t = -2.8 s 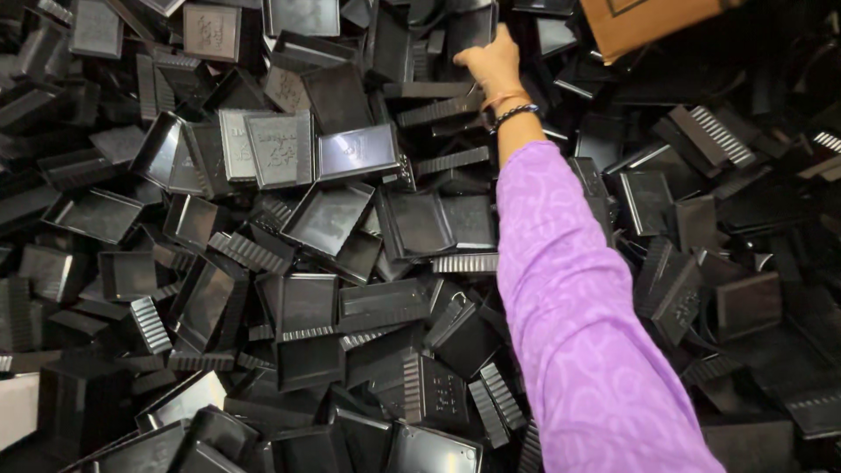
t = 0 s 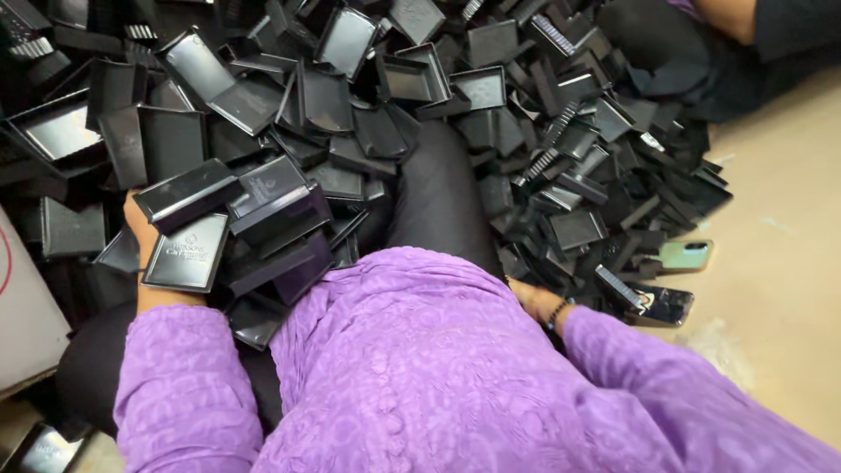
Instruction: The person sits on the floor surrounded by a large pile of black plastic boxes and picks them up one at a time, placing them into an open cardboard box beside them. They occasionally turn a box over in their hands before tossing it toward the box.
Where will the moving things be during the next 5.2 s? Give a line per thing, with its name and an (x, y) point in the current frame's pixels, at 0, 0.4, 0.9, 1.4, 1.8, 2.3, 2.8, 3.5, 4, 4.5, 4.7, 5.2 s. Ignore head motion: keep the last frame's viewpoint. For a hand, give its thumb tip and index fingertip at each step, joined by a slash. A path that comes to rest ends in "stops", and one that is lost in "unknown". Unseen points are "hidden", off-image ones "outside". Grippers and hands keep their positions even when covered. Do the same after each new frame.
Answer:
black plastic tray: hidden hidden hidden hidden (518, 228) (514, 229) (518, 201) (494, 59) hidden hidden hidden hidden
left hand: (155, 144)/(154, 150) (272, 172)/(271, 171) (264, 189)/(263, 188) (273, 191)/(267, 192) (274, 195)/(266, 196) (275, 193)/(264, 198) (274, 195)/(258, 201) (304, 182)/(284, 199) unknown
right hand: (473, 267)/(456, 300) (492, 245)/(474, 258) (491, 233)/(480, 239) (500, 227)/(486, 233) (510, 226)/(489, 235) (513, 229)/(500, 231) (518, 200)/(512, 194) (473, 67)/(466, 61) (521, 95)/(517, 75) (501, 236)/(496, 226) (491, 208)/(488, 198) (505, 168)/(508, 157)

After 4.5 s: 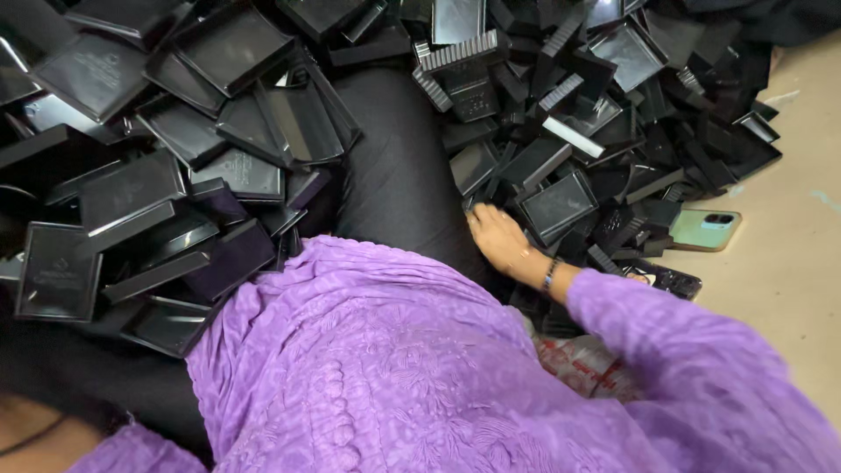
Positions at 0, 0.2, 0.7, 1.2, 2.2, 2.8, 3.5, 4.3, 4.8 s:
black plastic box half: hidden hidden (3, 307) (16, 324) (183, 182) (184, 270) (213, 205) (241, 236) (235, 259)
black ribbed box lid: hidden hidden hidden hidden hidden outside (231, 175) (253, 218) (222, 254)
left hand: (7, 317)/(18, 320) (9, 335)/(21, 336) outside outside (218, 189)/(134, 171) (102, 246)/(123, 226) (227, 185)/(234, 175) (141, 228)/(194, 168) (222, 249)/(172, 209)
right hand: (473, 232)/(467, 217) (460, 191)/(456, 177) (476, 137)/(481, 120) outside (311, 86)/(306, 39) (367, 21)/(374, 6) (258, 204)/(243, 142) (280, 259)/(247, 204) (265, 246)/(245, 227)

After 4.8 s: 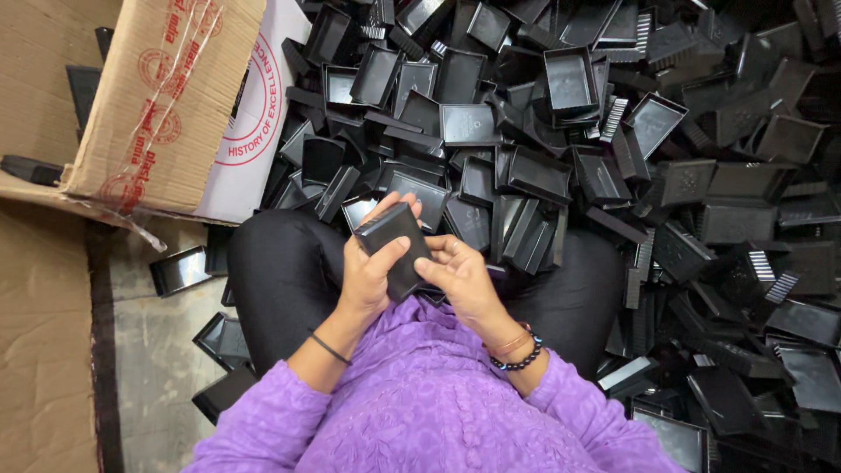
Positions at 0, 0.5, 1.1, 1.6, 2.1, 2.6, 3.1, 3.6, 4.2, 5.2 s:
black plastic box half: (396, 252) (27, 79) hidden hidden hidden hidden hidden hidden hidden hidden
black ribbed box lid: (392, 243) (24, 68) hidden hidden hidden hidden hidden hidden hidden hidden
black plastic box half: hidden (463, 220) (390, 238) (415, 211) (417, 228) (399, 234) (103, 71) hidden hidden hidden
black ribbed box lid: (601, 175) (601, 175) (585, 170) (444, 209) (430, 225) (408, 231) (96, 54) hidden hidden hidden
black plastic tray with logo: (418, 197) (418, 197) (418, 197) (418, 197) (418, 197) (418, 197) (418, 197) (381, 212) (441, 206) (404, 227)
black ribbed box lid: hidden hidden hidden hidden hidden hidden hidden hidden (468, 227) (408, 221)
left hand: (401, 240)/(394, 195) (197, 101)/(66, 52) (382, 201)/(384, 186) (419, 186)/(436, 186) (385, 167)/(429, 170) (354, 182)/(399, 195) (80, 96)/(97, 110) (367, 183)/(372, 172) (437, 205)/(444, 204) (360, 185)/(392, 193)
right hand: (418, 260)/(414, 238) (463, 199)/(470, 188) (574, 181)/(592, 175) (433, 246)/(461, 200) (438, 259)/(443, 219) (408, 287)/(428, 230) (418, 214)/(441, 180) (427, 249)/(434, 223) (481, 200)/(476, 172) (416, 264)/(428, 227)

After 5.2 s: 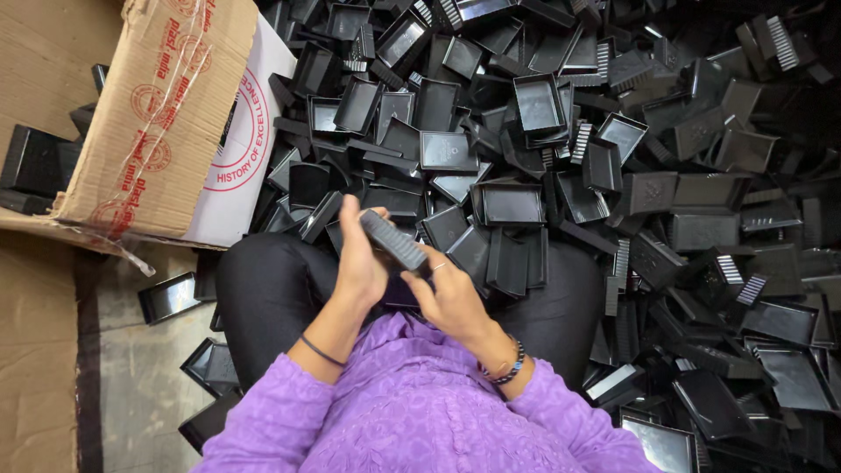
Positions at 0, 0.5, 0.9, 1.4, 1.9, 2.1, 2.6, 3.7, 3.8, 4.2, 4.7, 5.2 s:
black plastic tray with logo: (389, 244) (43, 66) hidden hidden hidden hidden hidden hidden hidden hidden hidden hidden
black ribbed box lid: (394, 239) (42, 57) hidden hidden hidden hidden hidden hidden hidden hidden hidden hidden
glossy black tray with logo: (447, 151) (439, 151) (408, 239) (341, 262) (403, 236) (401, 239) (410, 244) hidden hidden hidden hidden hidden
black plastic box lid: hidden hidden hidden (434, 229) (441, 245) (435, 249) (430, 248) hidden hidden hidden hidden hidden
black plastic box half: hidden hidden hidden hidden hidden hidden hidden hidden hidden (424, 235) (403, 255) (392, 267)
black ribbed box lid: hidden hidden hidden hidden hidden hidden (589, 235) (580, 229) (578, 229) (456, 222) (421, 245) (404, 256)
left hand: (346, 206)/(378, 214) (141, 79)/(20, 60) (368, 210)/(395, 189) (316, 220)/(335, 213) (415, 244)/(418, 209) (410, 256)/(411, 216) (419, 272)/(416, 225) unknown
right hand: (403, 281)/(413, 245) (442, 178)/(433, 133) (419, 234)/(419, 234) (426, 244)/(453, 204) (432, 260)/(443, 214) (436, 270)/(443, 221) (426, 281)/(434, 233) (583, 242)/(599, 223) (580, 241)/(595, 226) (456, 248)/(478, 209) (423, 270)/(433, 228) (399, 300)/(410, 263)

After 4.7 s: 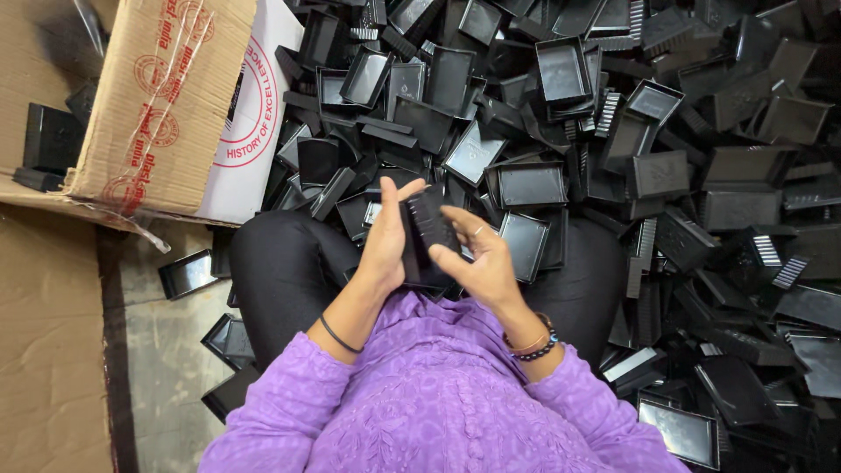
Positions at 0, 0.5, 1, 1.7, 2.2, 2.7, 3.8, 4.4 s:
black ribbed box lid: (432, 227) (415, 239) hidden hidden hidden hidden hidden hidden
black plastic tray with logo: (522, 246) (522, 246) (522, 246) (470, 249) (457, 260) (444, 248) hidden hidden
black ribbed box lid: hidden hidden hidden (576, 179) (560, 221) (477, 225) hidden hidden
black plastic box half: hidden hidden hidden hidden hidden hidden (507, 218) (496, 190)
black ribbed box lid: hidden hidden hidden hidden hidden (551, 198) (551, 198) (552, 180)
left hand: (380, 186)/(421, 184) (371, 201)/(385, 218) (228, 83)/(203, 77) (467, 251)/(481, 230) (436, 213)/(471, 220) (413, 190)/(457, 196) (208, 66)/(160, 51) (492, 200)/(481, 176)
right hand: (435, 252)/(446, 208) (411, 281)/(422, 244) (551, 227)/(560, 216) (569, 191)/(574, 194) (533, 223)/(584, 217) (490, 251)/(507, 215) (560, 205)/(574, 194) (549, 211)/(559, 180)

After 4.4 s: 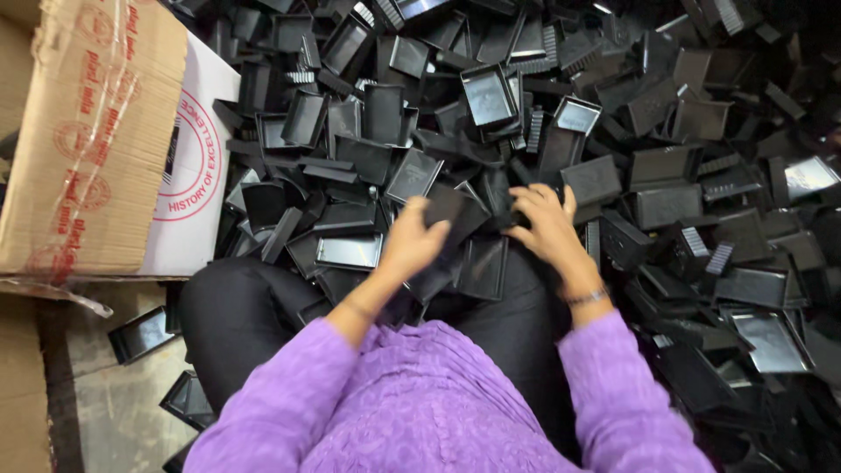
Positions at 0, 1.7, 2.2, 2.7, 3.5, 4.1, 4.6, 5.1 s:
black plastic box half: (449, 213) (75, 175) hidden hidden hidden hidden hidden hidden
black ribbed box lid: (499, 197) (83, 164) hidden hidden hidden hidden hidden hidden
black plastic box half: hidden hidden hidden (480, 249) (395, 258) (369, 288) hidden hidden
black ribbed box lid: hidden hidden (498, 204) (522, 236) (409, 251) (376, 277) hidden hidden
black plastic tray: hidden hidden hidden hidden (433, 223) (433, 223) (433, 223) (451, 220)
left hand: (447, 223)/(433, 200) (129, 201)/(114, 206) (455, 255)/(470, 211) (463, 253)/(497, 223) (365, 210)/(402, 203) (342, 229)/(342, 247) (185, 93)/(140, 91) (450, 218)/(443, 202)
right hand: (504, 226)/(508, 196) (429, 262)/(437, 235) (475, 201)/(507, 180) (537, 252)/(544, 230) (397, 270)/(413, 232) (382, 307)/(394, 282) (459, 207)/(477, 176) (527, 258)/(543, 237)

